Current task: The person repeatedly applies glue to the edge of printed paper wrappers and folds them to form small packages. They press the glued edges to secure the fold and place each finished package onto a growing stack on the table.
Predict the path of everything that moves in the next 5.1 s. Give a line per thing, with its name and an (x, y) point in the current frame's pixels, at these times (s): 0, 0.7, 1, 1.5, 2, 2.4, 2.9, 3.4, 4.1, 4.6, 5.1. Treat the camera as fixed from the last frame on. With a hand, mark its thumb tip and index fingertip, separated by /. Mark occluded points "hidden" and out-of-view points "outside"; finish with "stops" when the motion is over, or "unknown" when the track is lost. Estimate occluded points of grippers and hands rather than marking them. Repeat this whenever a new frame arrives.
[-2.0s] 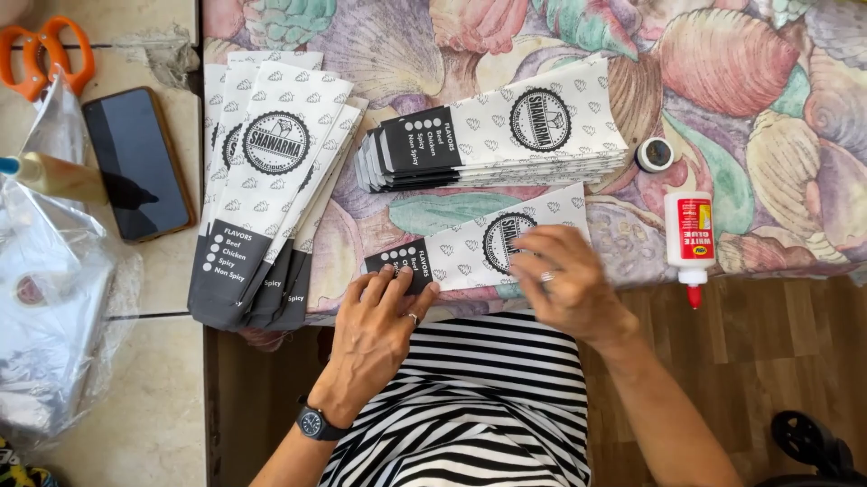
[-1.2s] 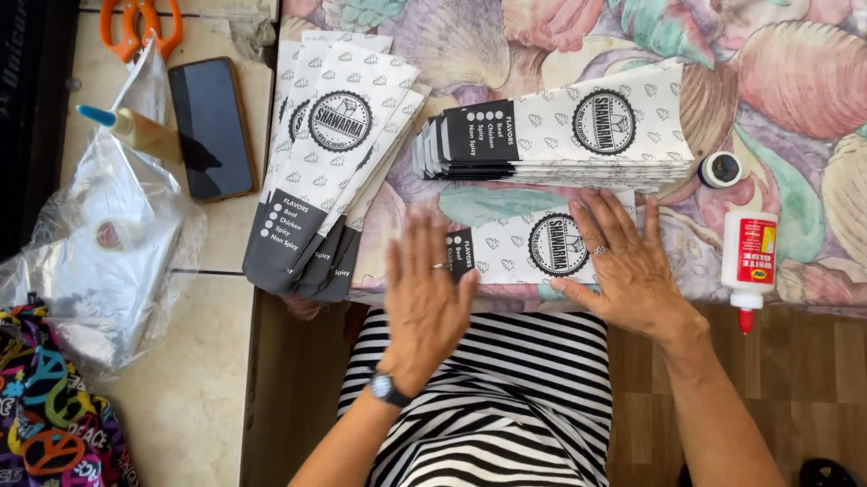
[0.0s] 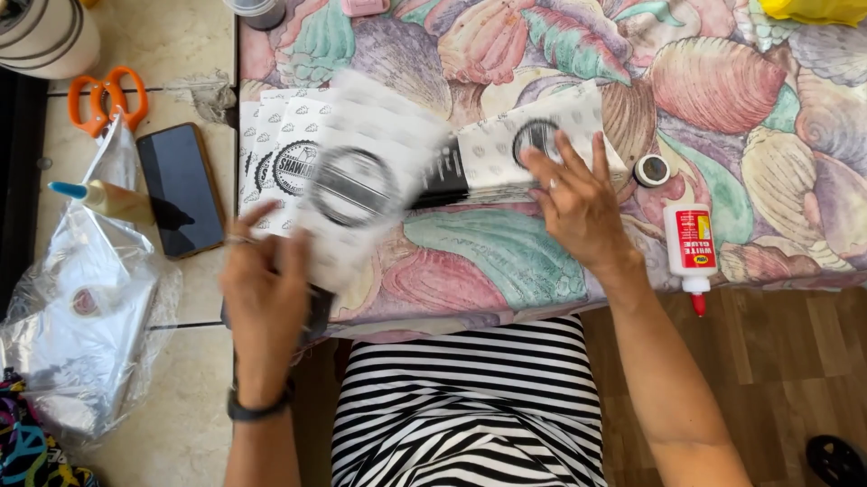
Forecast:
white glue bottle with red nozzle: (691, 246) (697, 252) (733, 279) (764, 287) (712, 292) (654, 280) (629, 280) (457, 288) (685, 245) (671, 243) (671, 243)
printed shawarma paper wrapper: (349, 200) (284, 219) stops
printed shawarma paper wrapper: (512, 149) (498, 256) (493, 258) (494, 262) (494, 260) (495, 260) (496, 259) (503, 250) (484, 291) (481, 271) (480, 269)
left hand: (301, 231)/(278, 208) (467, 294)/(471, 272) (464, 295)/(464, 274) (451, 300)/(467, 284) (473, 283)/(452, 287) (458, 254)/(444, 261) (463, 248)/(450, 257) (462, 241)/(457, 243) (429, 331)/(424, 318) (399, 313)/(414, 296) (398, 310)/(411, 303)
right hand: (522, 190)/(521, 157) (666, 250)/(697, 250) (736, 290)/(762, 265) (782, 299)/(800, 272) (705, 297)/(755, 289) (647, 284)/(686, 278) (625, 281)/(663, 279) (461, 298)/(488, 275) (694, 228)/(716, 202) (538, 311)/(534, 302) (549, 295)/(545, 296)

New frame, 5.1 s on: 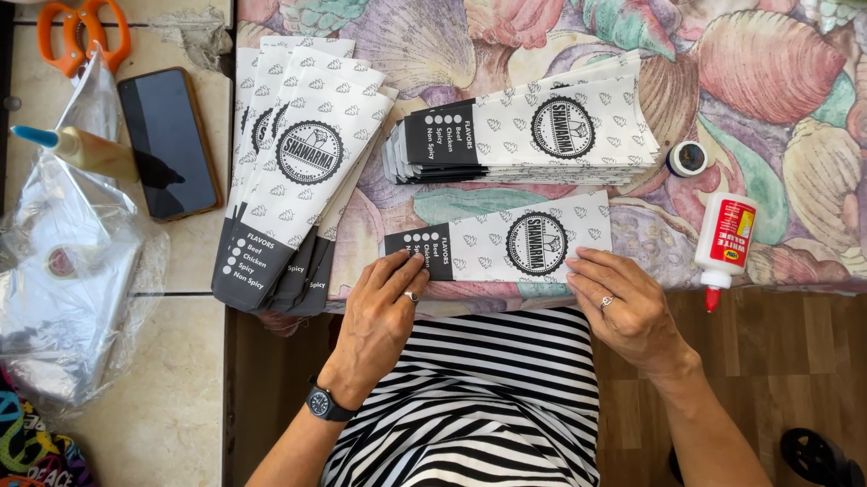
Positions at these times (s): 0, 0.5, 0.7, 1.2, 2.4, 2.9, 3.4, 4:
white glue bottle with red nozzle: (726, 239) (726, 239) (726, 239) (726, 239) (726, 239) (726, 239) (726, 239) (741, 250)
printed shawarma paper wrapper: (501, 246) (502, 247) (501, 247) (502, 244) (491, 247) (464, 241) (254, 153) (254, 153)
printed shawarma paper wrapper: (528, 131) (528, 131) (528, 131) (528, 131) (528, 131) (528, 131) (502, 214) (507, 218)
left hand: (413, 284)/(426, 277) (413, 284)/(428, 277) (420, 284)/(442, 276) (417, 283)/(440, 274) (470, 283)/(405, 224) (428, 261)/(417, 271) (360, 202)/(372, 189) (466, 249)/(466, 232)
right hand: (571, 278)/(567, 280) (568, 281)/(568, 282) (566, 279)/(567, 281) (522, 268)/(534, 197) (542, 332)/(597, 247) (553, 166)/(551, 119) (589, 227)/(592, 221) (741, 264)/(771, 246)

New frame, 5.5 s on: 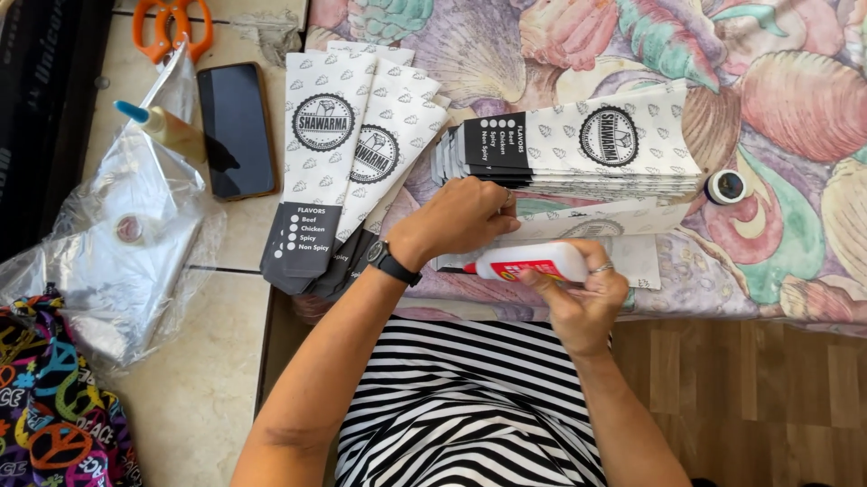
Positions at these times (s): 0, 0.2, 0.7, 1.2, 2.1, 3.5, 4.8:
white glue bottle with red nozzle: (526, 264) (517, 254) (733, 267) (742, 257) (742, 257) (742, 257) (728, 250)
printed shawarma paper wrapper: (558, 231) (558, 229) (545, 252) (553, 246) (553, 243) (544, 253) (339, 159)
printed shawarma paper wrapper: (576, 139) (576, 139) (576, 139) (576, 139) (576, 139) (576, 139) (556, 220)
left hand: (513, 224)/(501, 224) (513, 223)/(501, 223) (505, 277)/(496, 269) (473, 278)/(486, 275) (483, 278)/(497, 278) (481, 275)/(414, 221) (486, 236)/(513, 210)
right hand: (524, 273)/(557, 251) (502, 268)/(538, 243) (739, 258)/(798, 231) (620, 283)/(611, 285) (597, 258)/(594, 258) (558, 338)/(609, 262) (715, 249)/(783, 225)

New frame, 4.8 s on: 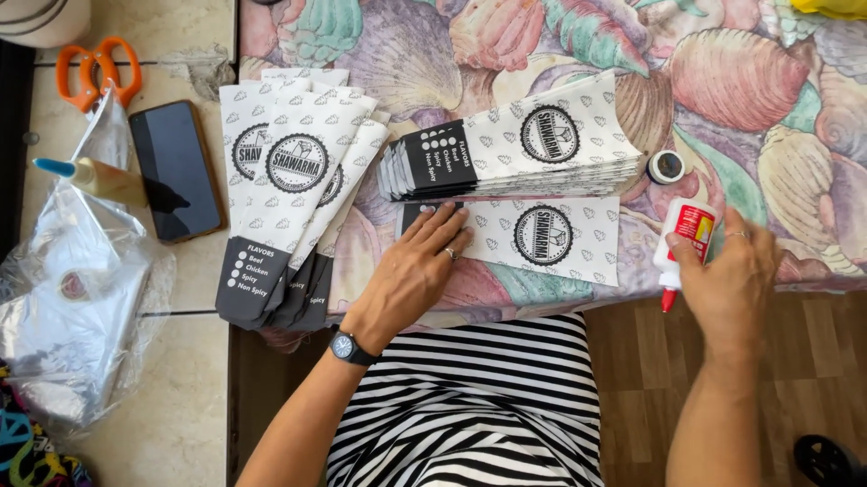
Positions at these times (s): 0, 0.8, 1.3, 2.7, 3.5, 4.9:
white glue bottle with red nozzle: (684, 241) (632, 277) (704, 282) (704, 243) (697, 246) (697, 246)
printed shawarma paper wrapper: (512, 234) (513, 250) (514, 254) (511, 248) (516, 262) (268, 190)
printed shawarma paper wrapper: (518, 143) (518, 143) (518, 143) (518, 143) (518, 143) (496, 248)
left hand: (448, 256)/(471, 228) (457, 247)/(432, 270) (455, 247)/(426, 264) (452, 278)/(469, 256) (468, 311)/(493, 273) (322, 229)/(319, 216)
right hand: (673, 239)/(734, 209) (619, 281)/(654, 275) (693, 277)/(735, 274) (714, 226)/(756, 195) (578, 296)/(615, 250) (520, 286)/(525, 264)

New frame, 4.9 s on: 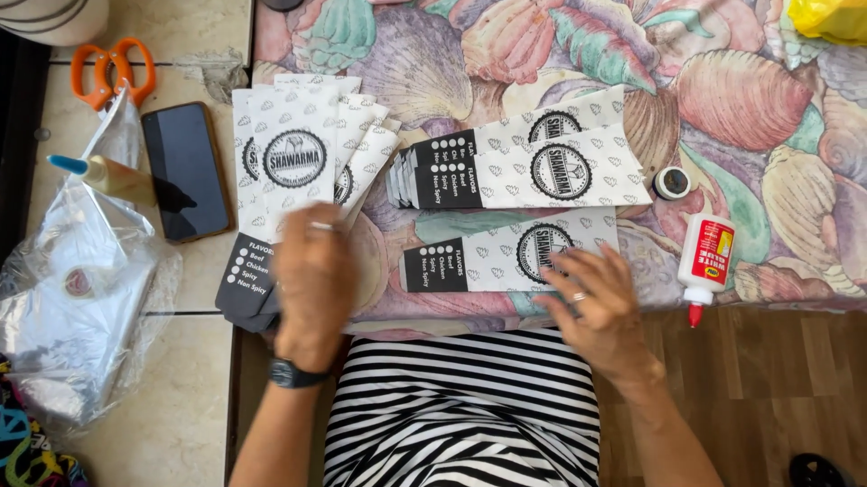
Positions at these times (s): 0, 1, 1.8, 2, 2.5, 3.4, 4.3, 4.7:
white glue bottle with red nozzle: (706, 257) (630, 291) (642, 290) (560, 287) (555, 271) (719, 259) stops
printed shawarma paper wrapper: (512, 257) (519, 260) (519, 261) (525, 252) (513, 250) (516, 261) (498, 279) (492, 291)
left hand: (340, 232)/(338, 220) (466, 260)/(449, 275) (465, 249)/(449, 270) (473, 254)/(460, 259) (470, 251)/(463, 259) (489, 287)/(486, 266) (473, 348)/(494, 302) (442, 335)/(472, 305)
right hand: (532, 296)/(538, 273) (610, 299)/(628, 289) (625, 291)/(645, 282) (534, 302)/(561, 281) (541, 285)/(573, 259) (553, 316)/(585, 253) (509, 323)/(540, 239) (591, 251)/(599, 241)

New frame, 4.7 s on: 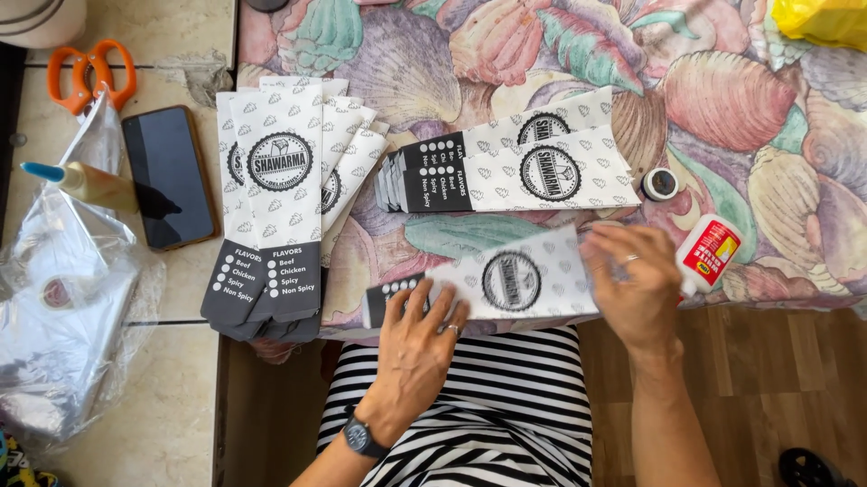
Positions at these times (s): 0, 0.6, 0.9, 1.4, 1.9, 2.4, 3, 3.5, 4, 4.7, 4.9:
white glue bottle with red nozzle: (707, 254) (707, 254) (696, 240) (698, 286) (695, 285) (636, 281) (471, 274) (697, 249) stops
printed shawarma paper wrapper: (484, 287) (278, 201) (277, 204) (277, 204) (277, 204) (277, 204) (277, 204) (277, 204) (277, 204) (277, 204) hidden
printed shawarma paper wrapper: (518, 180) (503, 245) (505, 244) (513, 247) (513, 249) (512, 250) (515, 243) (507, 250) (515, 253) (491, 265) (320, 176)
left hand: (435, 332)/(464, 301) (305, 222)/(298, 211) (471, 286)/(471, 258) (462, 248)/(444, 278) (464, 247)/(437, 270) (467, 240)/(440, 258) (473, 235)/(457, 240) (476, 281)/(475, 263) (476, 284)/(478, 271) (434, 301)/(430, 274) (275, 211)/(259, 202)
right hand: (581, 246)/(588, 236) (523, 279)/(527, 262) (685, 256)/(739, 245) (678, 290)/(706, 286) (679, 284)/(713, 277) (620, 282)/(649, 281) (452, 290)/(475, 270) (701, 245)/(741, 229) (535, 322)/(563, 256) (558, 187)/(556, 154) (546, 176)/(541, 167)

